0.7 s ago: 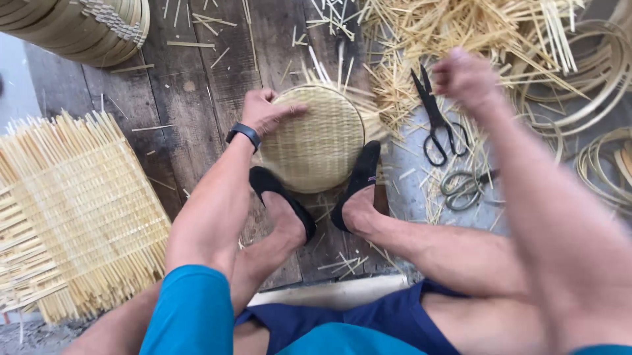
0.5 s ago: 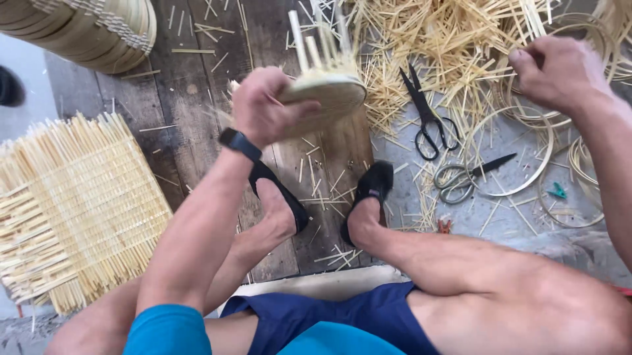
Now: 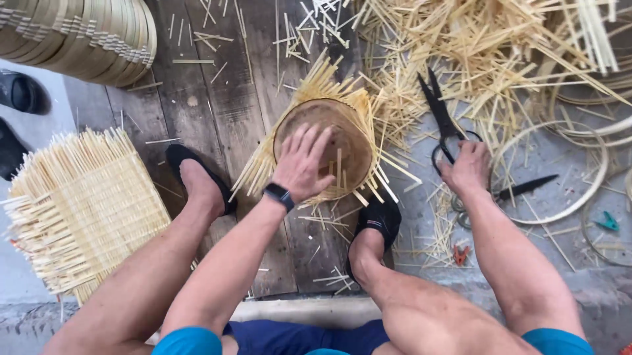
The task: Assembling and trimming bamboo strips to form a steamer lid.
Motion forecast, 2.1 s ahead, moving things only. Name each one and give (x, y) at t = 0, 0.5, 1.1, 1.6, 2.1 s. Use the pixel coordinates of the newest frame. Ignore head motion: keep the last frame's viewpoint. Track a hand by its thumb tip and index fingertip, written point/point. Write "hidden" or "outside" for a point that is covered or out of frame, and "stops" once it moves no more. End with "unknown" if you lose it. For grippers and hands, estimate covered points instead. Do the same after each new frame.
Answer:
large black scissors: (445, 124) (447, 155) (382, 141) (385, 117) (389, 123)
left hand: (329, 168)/(329, 135) (342, 149)/(317, 106) (346, 150)/(301, 113) (343, 157)/(300, 114) (334, 171)/(311, 119)
right hand: (441, 161)/(462, 143) (432, 182)/(449, 177) (389, 168)/(415, 173) (405, 133)/(425, 126) (412, 125)/(423, 124)

